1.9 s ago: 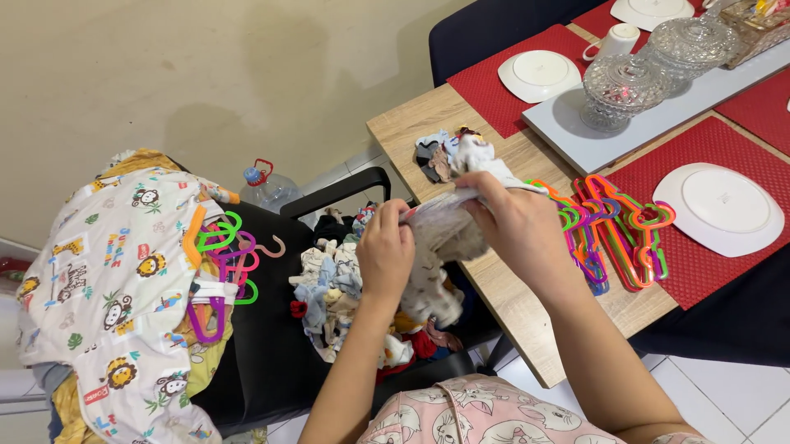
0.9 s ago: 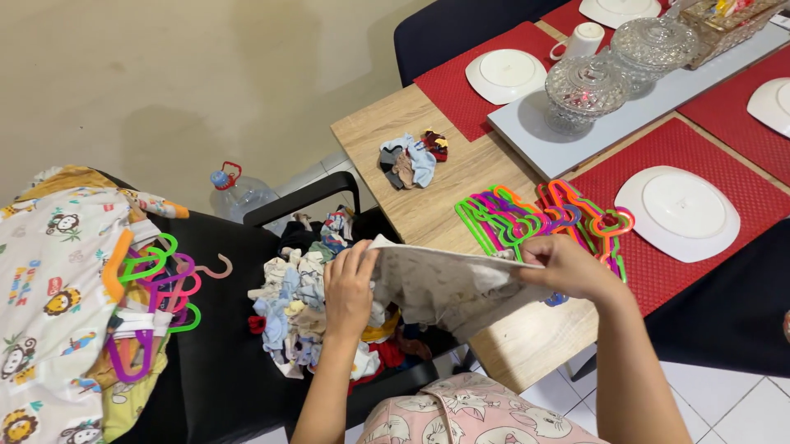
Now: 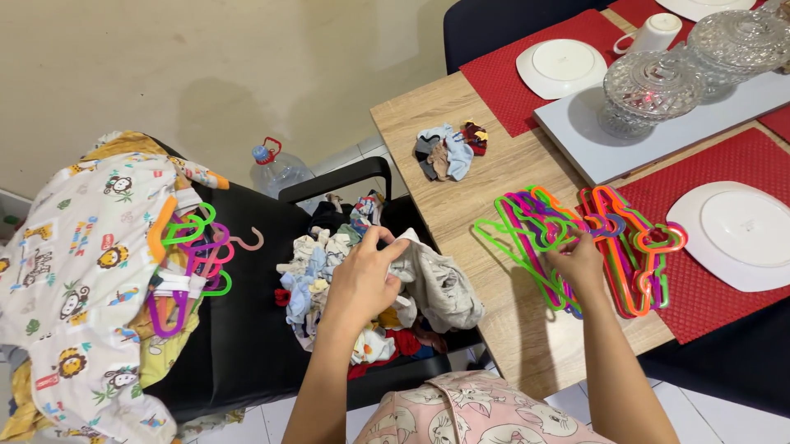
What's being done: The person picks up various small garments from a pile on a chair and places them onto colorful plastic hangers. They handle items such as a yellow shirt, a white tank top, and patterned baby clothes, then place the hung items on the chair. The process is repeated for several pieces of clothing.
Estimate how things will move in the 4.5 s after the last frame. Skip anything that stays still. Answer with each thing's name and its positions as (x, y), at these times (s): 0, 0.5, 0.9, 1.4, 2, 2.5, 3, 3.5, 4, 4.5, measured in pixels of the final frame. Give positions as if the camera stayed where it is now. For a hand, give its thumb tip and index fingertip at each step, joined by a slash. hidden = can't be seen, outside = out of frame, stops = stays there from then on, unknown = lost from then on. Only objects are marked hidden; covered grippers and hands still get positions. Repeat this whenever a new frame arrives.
light grey animal-print baby shirt: (434, 286) (400, 284) (375, 313) (352, 306) (338, 311) (334, 302) (339, 277) (305, 270) (333, 256) (335, 257)
green plastic hanger: (525, 257) (408, 283) (377, 280) (379, 245) (342, 273) (314, 255) (309, 228) (277, 225) (286, 218) (300, 197)
left hand: (391, 279)/(404, 245) (357, 275)/(367, 238) (356, 286)/(364, 256) (341, 263)/(339, 241) (282, 279)/(286, 254) (254, 268)/(262, 243) (281, 254)/(281, 229) (243, 253)/(232, 226) (241, 250)/(231, 228) (259, 229)/(248, 207)
right hand: (551, 250)/(565, 234) (454, 269)/(449, 263) (415, 260)/(407, 257) (459, 219)/(481, 209) (375, 290)/(363, 271) (422, 235)/(420, 223) (416, 220)/(421, 218) (426, 204)/(446, 180) (578, 135)/(560, 149) (390, 230)/(410, 206)

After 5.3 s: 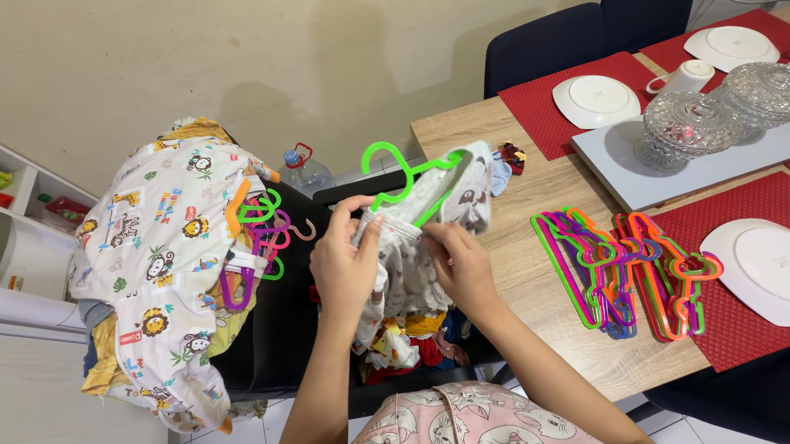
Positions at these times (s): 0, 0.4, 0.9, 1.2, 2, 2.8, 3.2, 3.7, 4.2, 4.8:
light grey animal-print baby shirt: (413, 247) (428, 280) (421, 288) (427, 277) (433, 280) (434, 278) (431, 266) (408, 269) (34, 402) (162, 230)
green plastic hanger: (410, 191) (440, 222) (431, 218) (428, 215) (436, 219) (447, 215) (425, 220) (371, 223) outside (221, 213)
left hand: (380, 218)/(369, 204) (407, 263)/(424, 234) (414, 243)/(415, 235) (414, 241)/(405, 243) (429, 245)/(419, 245) (431, 247)/(429, 238) (404, 251)/(406, 231) (313, 285)/(294, 259) outside (207, 320)/(161, 297)
right hand: (426, 246)/(428, 231) (426, 260)/(436, 250) (451, 248)/(451, 223) (444, 252)/(446, 223) (444, 255)/(459, 224) (443, 256)/(455, 225) (459, 222)/(466, 189) (420, 213)/(400, 198) (13, 253)/(33, 251) (280, 247)/(277, 233)

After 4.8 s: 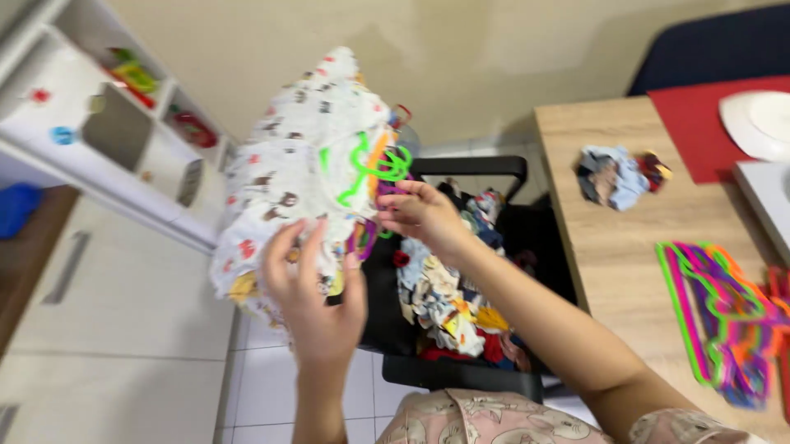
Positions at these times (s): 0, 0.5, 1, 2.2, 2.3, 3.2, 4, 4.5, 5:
cream cartoon-print cloth: hidden (461, 311) (459, 309) (474, 233) (475, 223) (478, 227) (534, 201) (563, 233) (656, 386)
left hand: (351, 259)/(321, 224) (464, 302)/(460, 286) (458, 284)/(452, 277) (442, 172)/(440, 163) (443, 164)/(441, 153) (372, 141)/(349, 164) (381, 133)/(350, 162) (480, 151)/(440, 167) outside/(653, 301)
right hand: (404, 202)/(401, 186) (580, 274)/(577, 266) (568, 294)/(567, 288) (466, 301)/(470, 294) (473, 297)/(479, 285) (490, 317)/(486, 306) outside/(783, 139) (728, 182)/(716, 177) (747, 323)/(740, 332)

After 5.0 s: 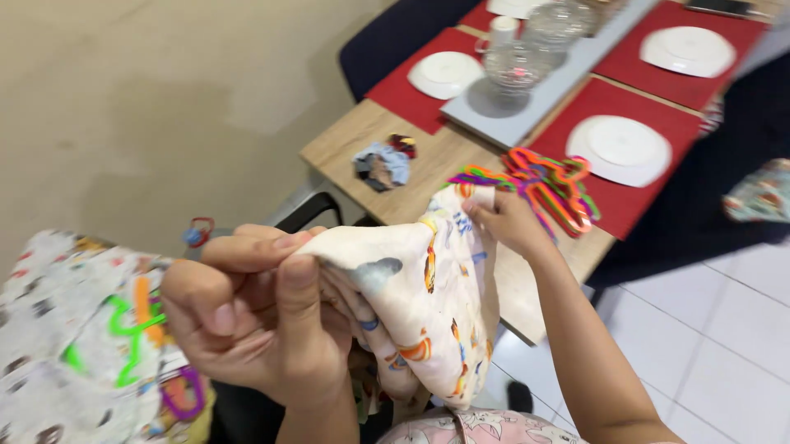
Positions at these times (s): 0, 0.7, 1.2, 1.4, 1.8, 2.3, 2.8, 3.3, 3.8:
cream cartoon-print cloth: (420, 302) outside outside outside (731, 258) (759, 243) (755, 263) outside outside
left hand: (306, 257)/(241, 302) outside outside outside outside (760, 151)/(764, 142) (731, 175)/(761, 169) (749, 204)/(722, 184) outside
right hand: (469, 208)/(475, 213) outside outside outside (709, 318)/(717, 296) (753, 293)/(787, 283) outside outside outside

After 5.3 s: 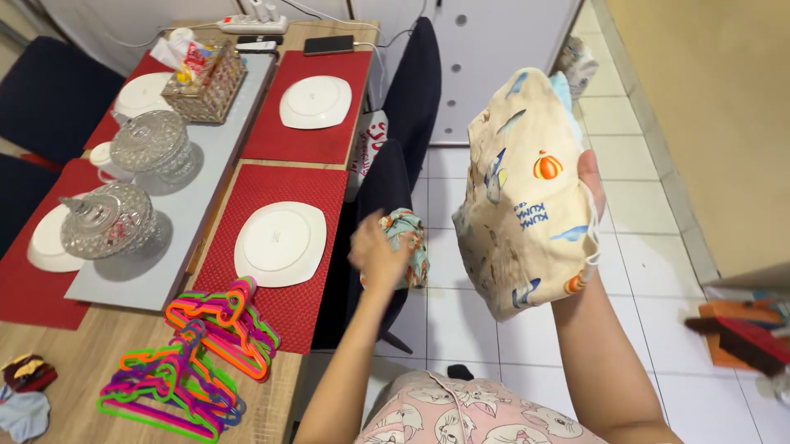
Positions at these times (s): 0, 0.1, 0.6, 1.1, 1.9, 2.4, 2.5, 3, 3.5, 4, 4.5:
cream cartoon-print cloth: (525, 197) (529, 182) (403, 177) (419, 199) (399, 219) (403, 219) (407, 215) (439, 189) (431, 182) (427, 185) (437, 198)
teal lion-print garment: (405, 244) (404, 247) (275, 211) (382, 215) (429, 220) (432, 229) (434, 228) (440, 221) (433, 219) (441, 217) (441, 217)
left hand: (409, 237)/(377, 216) (396, 242)/(354, 239) (272, 195)/(276, 200) (371, 198)/(370, 195) (406, 241)/(369, 243) (404, 273)/(407, 279) (406, 274)/(409, 282) (408, 258)/(418, 265) (410, 267)/(397, 274) (408, 270)/(395, 276) (392, 299)/(379, 301)
right hand: (585, 155)/(527, 128) (591, 134)/(533, 110) (397, 95)/(375, 84) (403, 212)/(396, 202) (450, 177)/(453, 168) (465, 147)/(462, 147) (462, 126)/(464, 132) (450, 146)/(454, 148) (437, 121)/(444, 109) (435, 123)/(438, 112) (381, 221)/(373, 215)

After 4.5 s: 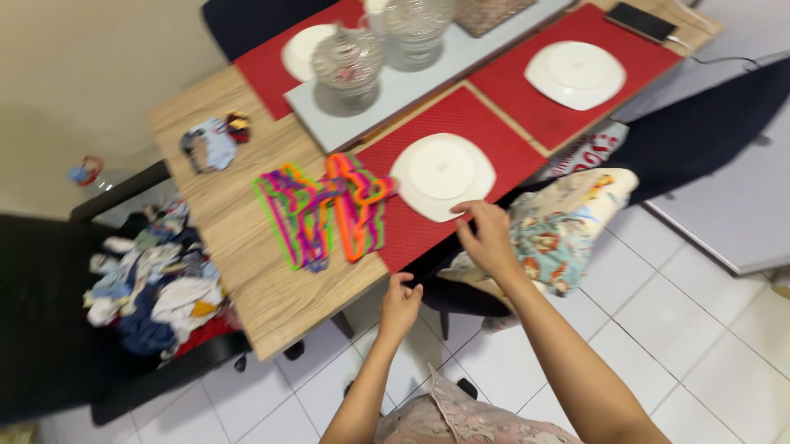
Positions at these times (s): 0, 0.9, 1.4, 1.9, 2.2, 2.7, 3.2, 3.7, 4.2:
small white tank top: (185, 302) (185, 302) (159, 306) (70, 301) (36, 311) (53, 295) (91, 298) (142, 292) (125, 284)
left hand: (419, 288)/(409, 280) (154, 363)/(145, 357) (132, 350)/(126, 348) (51, 296)/(86, 286) outside outside outside/(20, 274) (76, 258)/(99, 261) (93, 276)/(101, 266)
right hand: (458, 222)/(457, 211) (175, 317)/(171, 315) (170, 313)/(157, 307) outside (23, 355)/(31, 345) (79, 273)/(80, 265) (110, 269)/(132, 268) (150, 250)/(147, 257) (280, 232)/(297, 226)

